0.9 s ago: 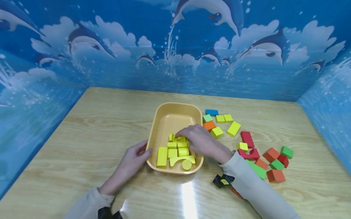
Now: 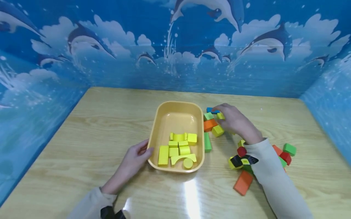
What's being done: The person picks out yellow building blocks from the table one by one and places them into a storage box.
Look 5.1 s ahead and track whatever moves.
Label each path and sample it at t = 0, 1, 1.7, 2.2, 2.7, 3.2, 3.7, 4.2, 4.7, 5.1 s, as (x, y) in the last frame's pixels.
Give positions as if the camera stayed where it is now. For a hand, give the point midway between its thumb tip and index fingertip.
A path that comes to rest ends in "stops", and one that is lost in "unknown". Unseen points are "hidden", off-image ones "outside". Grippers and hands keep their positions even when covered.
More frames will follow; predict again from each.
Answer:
long yellow rectangular block: hidden (230, 125) (183, 126) (164, 134) (164, 140) stops
yellow cube block: (218, 131) (218, 131) (218, 131) (218, 131) (218, 131) (218, 131) (218, 131) (218, 133) (212, 124) (195, 122)
right hand: (214, 117) (228, 126) (179, 126) (158, 135) (162, 139) (165, 140) (209, 119) (214, 129) (212, 122) (191, 122)

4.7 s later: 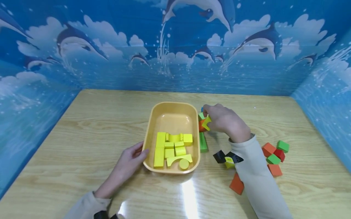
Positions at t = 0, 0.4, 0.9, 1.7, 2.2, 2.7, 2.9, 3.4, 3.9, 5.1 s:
yellow cube block: (206, 123) (190, 122) (185, 129) (187, 132) (188, 138) stops
small yellow square block: (224, 115) (224, 115) (224, 115) (224, 115) (224, 115) (223, 114) (223, 114) (221, 121) (219, 119) (192, 128)
right hand: (207, 121) (185, 122) (187, 128) (189, 131) (192, 130) (219, 114) (221, 116) (220, 122) (214, 117) (191, 131)

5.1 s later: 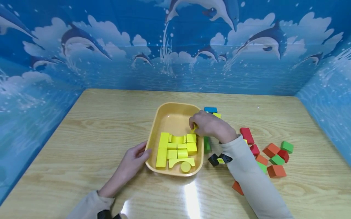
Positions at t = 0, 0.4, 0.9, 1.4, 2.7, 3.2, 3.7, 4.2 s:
small yellow square block: (245, 142) (245, 142) (245, 142) (245, 142) (227, 131) (176, 122) (161, 127) (162, 128)
right hand: (193, 131) (193, 122) (192, 129) (208, 119) (222, 134) (173, 126) (161, 128) (161, 127)

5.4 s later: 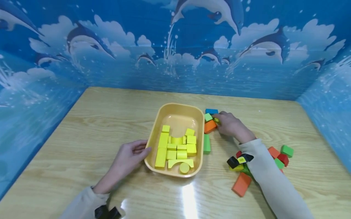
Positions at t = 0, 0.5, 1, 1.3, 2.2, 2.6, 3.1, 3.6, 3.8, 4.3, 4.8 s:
orange plastic storage box: (176, 140) (177, 141) (178, 141) (178, 142) (178, 141) (178, 142) (180, 144) stops
small yellow square block: (217, 120) (218, 120) (193, 115) (176, 126) (175, 129) (178, 132) stops
yellow cube block: (238, 168) (238, 168) (238, 168) (238, 168) (238, 168) (238, 168) (238, 168) (240, 160) (236, 151) (189, 126) (187, 131)
left hand: (149, 146) (151, 148) (152, 149) (152, 150) (152, 149) (153, 149) (153, 150) (153, 150) (154, 151) stops
right hand: (215, 121) (217, 122) (190, 117) (173, 128) (172, 130) (173, 125) (218, 136) (232, 163) (229, 153) (185, 127) (183, 132)

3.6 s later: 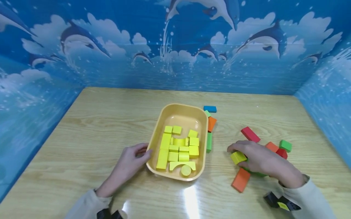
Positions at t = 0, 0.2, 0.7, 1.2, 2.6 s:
yellow cube block: (238, 157) (233, 148) (186, 124) (185, 129) (185, 128)
right hand: (230, 160) (227, 150) (183, 125) (181, 130) (187, 116)

